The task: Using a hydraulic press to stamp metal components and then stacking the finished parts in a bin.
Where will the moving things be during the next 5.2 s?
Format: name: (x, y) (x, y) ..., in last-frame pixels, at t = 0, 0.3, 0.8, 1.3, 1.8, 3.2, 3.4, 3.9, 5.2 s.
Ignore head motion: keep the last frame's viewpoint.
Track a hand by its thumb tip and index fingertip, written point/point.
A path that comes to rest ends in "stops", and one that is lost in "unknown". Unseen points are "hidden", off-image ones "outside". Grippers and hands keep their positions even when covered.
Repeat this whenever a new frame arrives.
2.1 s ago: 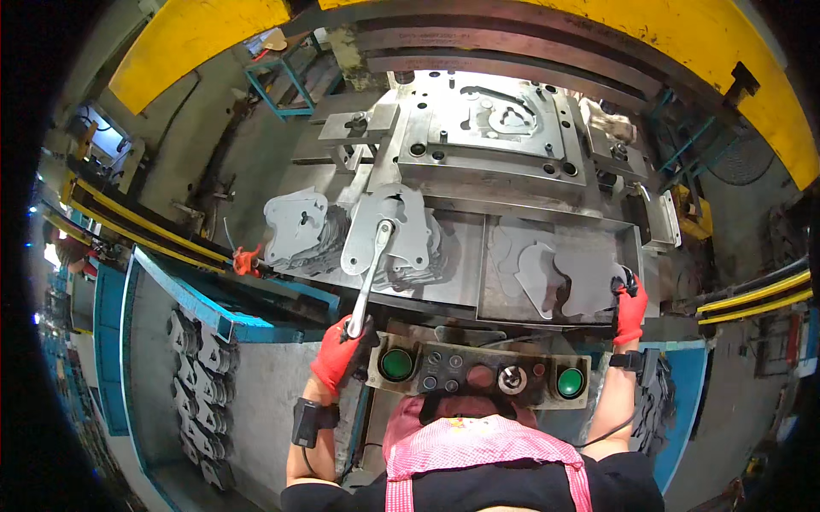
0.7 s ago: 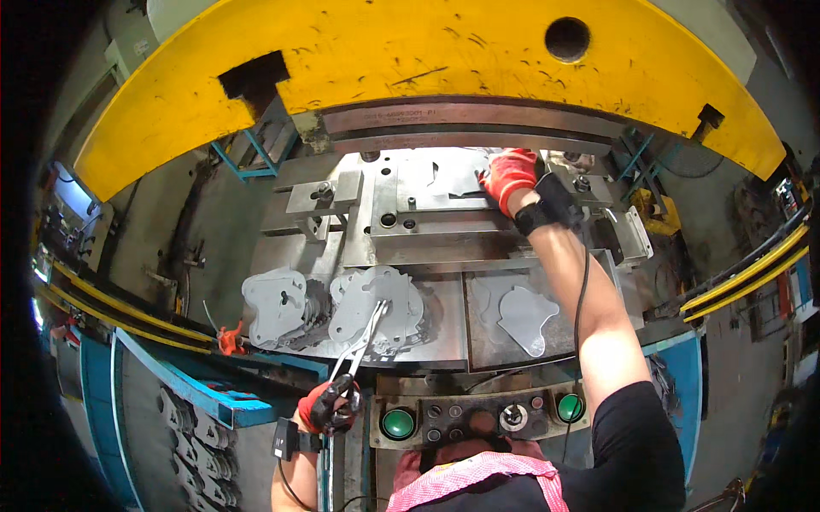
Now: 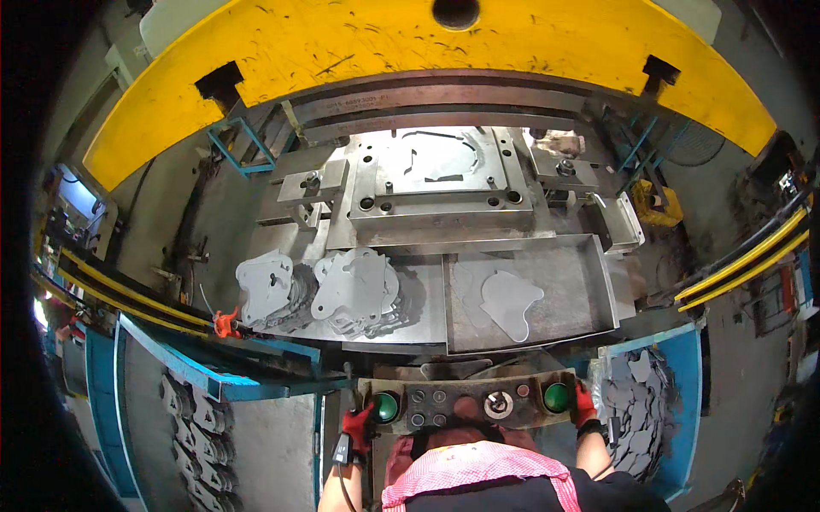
long metal locking pliers: (352, 390) (354, 388) (349, 384) (349, 384) (314, 404) (292, 238) (353, 226) (421, 172) (343, 325)
flat gray metal plate: (438, 157) (438, 157) (438, 157) (438, 157) (438, 157) (438, 157) (438, 157) (440, 155) (353, 283)
flat gray metal plate: (510, 302) (510, 302) (510, 302) (510, 302) (516, 299) (530, 315) (536, 312) (540, 310) (460, 157)
left hand: (373, 407)/(370, 408) (379, 403)/(368, 399) (372, 403)/(356, 403) (371, 402)/(357, 396) (338, 412)/(342, 420) (320, 283)/(322, 281) (354, 258)/(362, 262) (426, 195)/(417, 208) (352, 361)/(350, 373)
right hand: (576, 380)/(572, 377) (559, 393)/(569, 377) (553, 393)/(570, 376) (558, 391)/(569, 376) (502, 317)/(493, 269) (515, 293)/(515, 267) (535, 297)/(531, 279) (571, 308)/(576, 287) (496, 144)/(501, 138)

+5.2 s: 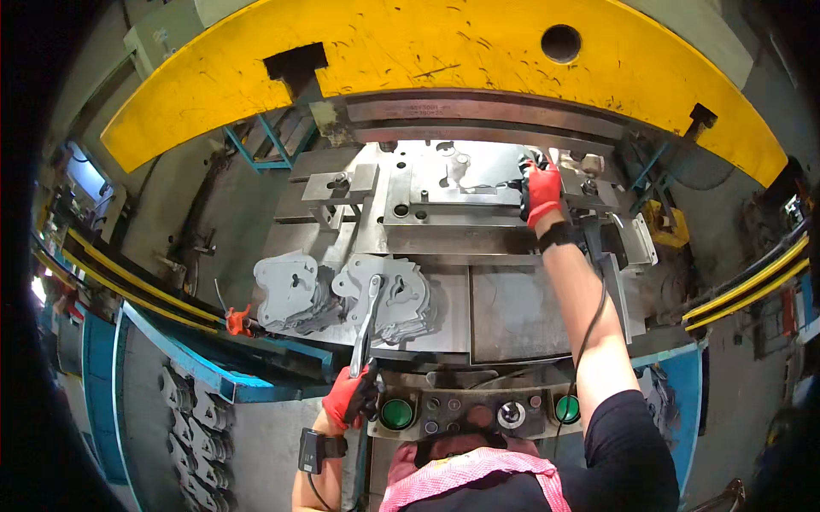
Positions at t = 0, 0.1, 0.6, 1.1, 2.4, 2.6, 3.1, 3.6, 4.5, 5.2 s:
long metal locking pliers: (365, 330) (364, 331) (299, 354) (364, 394) (360, 390) (360, 390) (327, 415) (436, 220) (273, 322) (274, 331)
flat gray metal plate: (491, 170) (481, 167) (471, 169) (471, 169) (471, 169) (471, 169) (471, 169) (471, 169) (280, 278) (285, 282)
flat gray metal plate: (512, 311) (512, 311) (512, 311) (512, 311) (512, 311) (512, 311) (511, 296) (521, 310) (524, 319) (486, 175)
left hand: (372, 367)/(370, 379) (366, 365)/(363, 381) (327, 382)/(341, 388) (382, 409)/(380, 414) (386, 410)/(378, 402) (382, 410)/(375, 407) (354, 428)/(354, 435) (433, 256)/(427, 259) (284, 356)/(290, 360) (275, 355)/(288, 372)
right hand: (526, 160)/(530, 154) (509, 153)/(515, 147) (515, 209)/(531, 180) (589, 390)/(588, 388) (559, 404)/(577, 388) (593, 386)/(599, 377) (510, 317)/(528, 265) (528, 331)/(546, 305) (550, 327)/(554, 312) (524, 161)/(526, 151)

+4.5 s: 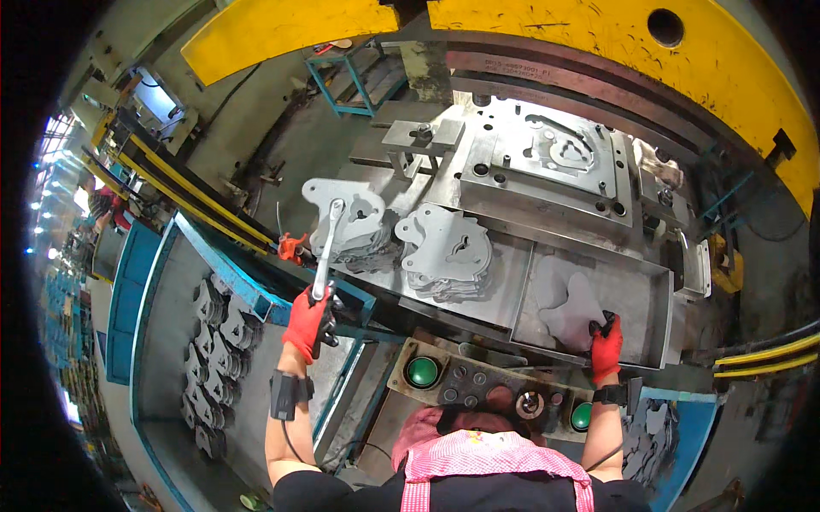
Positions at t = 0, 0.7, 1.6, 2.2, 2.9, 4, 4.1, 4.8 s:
long metal locking pliers: (327, 252) (324, 262) (354, 360) (360, 361) (397, 344) (395, 342) (393, 341) (368, 365)
flat gray metal plate: (573, 311) (570, 156) (553, 147) stops
left hand: (329, 288)/(334, 293) (320, 285)/(328, 304) (373, 375)/(383, 378) (378, 379)/(382, 382) (416, 372)/(405, 369) (413, 365)/(405, 360) (411, 365)/(404, 365) (391, 390)/(382, 384)
right hand: (594, 327)/(602, 314) (609, 153)/(612, 143) (559, 167)/(567, 139) (542, 169)/(552, 150) (583, 413)/(593, 404) (583, 412)/(593, 402) (615, 405)/(621, 401) (537, 304)/(557, 250)

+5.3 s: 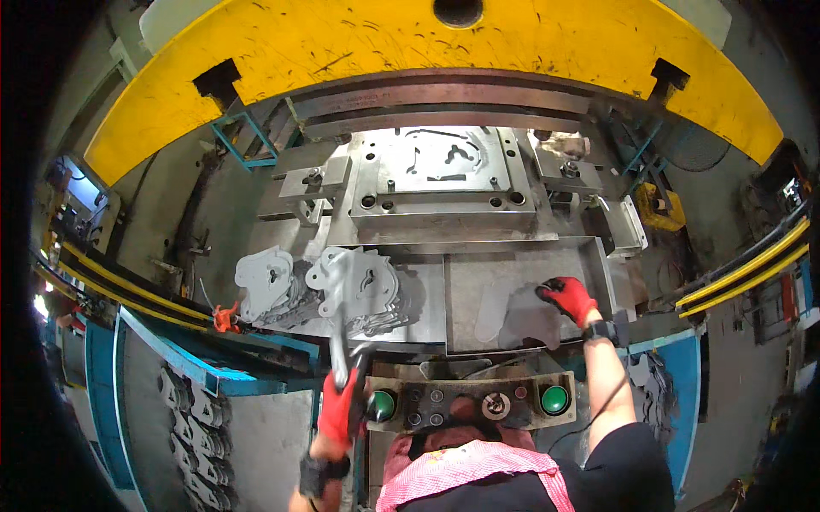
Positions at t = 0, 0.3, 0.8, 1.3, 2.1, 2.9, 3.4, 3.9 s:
long metal locking pliers: (338, 330) (423, 179) (381, 216) (265, 319) (307, 407) (349, 385) stops
flat gray metal plate: (442, 155) (444, 156) (407, 161) (267, 279) stops
flat gray metal plate: (532, 314) (548, 316) (543, 309) (549, 290) (451, 162) (444, 157) stops
left hand: (356, 373)/(358, 376) (426, 199)/(430, 215) (386, 254)/(388, 266) (280, 350)/(288, 356) (327, 420)/(341, 427) (375, 405)/(367, 402) stops
right hand: (541, 292)/(548, 291) (574, 294)/(576, 281) (569, 300)/(571, 289) (585, 290)/(586, 280) (466, 162)/(483, 139) (556, 395)/(565, 383) (553, 394)/(564, 382) (588, 372)/(599, 364)

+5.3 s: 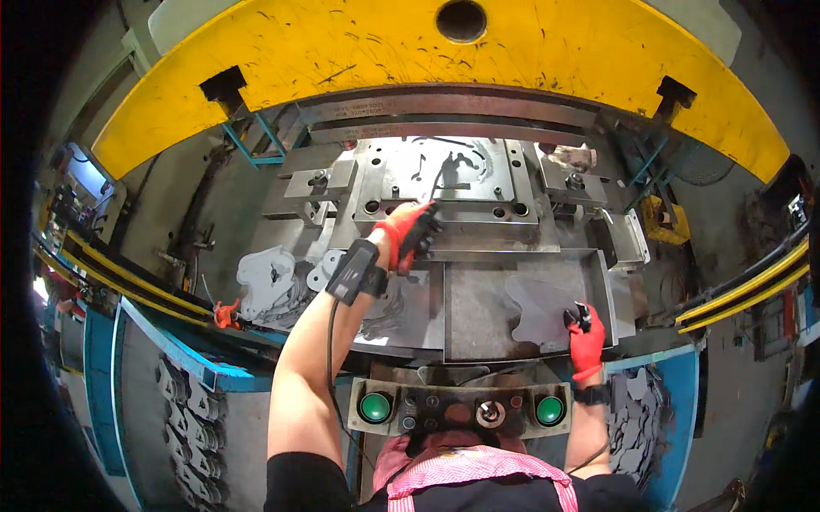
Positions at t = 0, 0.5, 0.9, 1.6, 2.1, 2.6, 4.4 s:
long metal locking pliers: (432, 195) (324, 263) (254, 315) (276, 385) (329, 396) (349, 388) (426, 183)
flat gray metal plate: (448, 166) (361, 196) (273, 277) (266, 279) stops
flat gray metal plate: (541, 310) (548, 317) (542, 317) (458, 159) (450, 164) stops
left hand: (434, 202)/(434, 220) (338, 307)/(346, 313) (266, 340)/(276, 353) (301, 411)/(316, 422) (352, 413)/(349, 415) (374, 406)/(368, 403) (426, 214)/(427, 231)
right hand: (569, 320)/(575, 304) (582, 330)/(589, 320) (574, 328)/(578, 318) (489, 141)/(494, 140) (523, 233)/(537, 202) (554, 405)/(564, 394) (588, 355)/(606, 338)

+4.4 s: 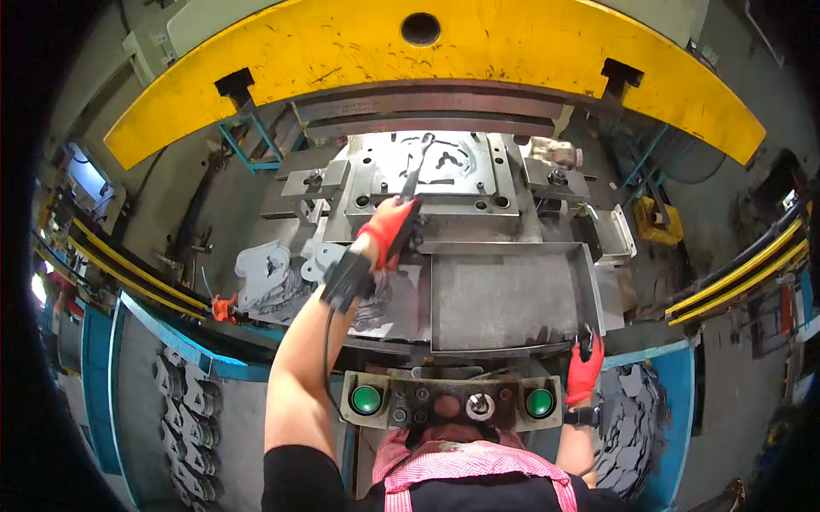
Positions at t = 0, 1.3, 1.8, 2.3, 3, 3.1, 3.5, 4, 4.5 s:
long metal locking pliers: (413, 179) (250, 305) (268, 342) (406, 338) (422, 326) (422, 327) (406, 332) stops
flat gray metal plate: (436, 160) (264, 270) stops
left hand: (413, 208)/(414, 225) (266, 338)/(272, 346) (283, 377)/(298, 377) (403, 362)/(401, 369) (416, 361)/(402, 354) (410, 372)/(390, 360) (406, 417)/(373, 404) (344, 447)/(327, 434) (308, 453)/(300, 442)
right hand: (576, 347)/(594, 330) (585, 355)/(592, 344) (591, 363)/(599, 352) (585, 374)/(591, 363) (580, 384)/(586, 372) (580, 379)/(587, 366) (535, 353)/(536, 331) (392, 404)/(395, 380) (314, 463)/(303, 449)

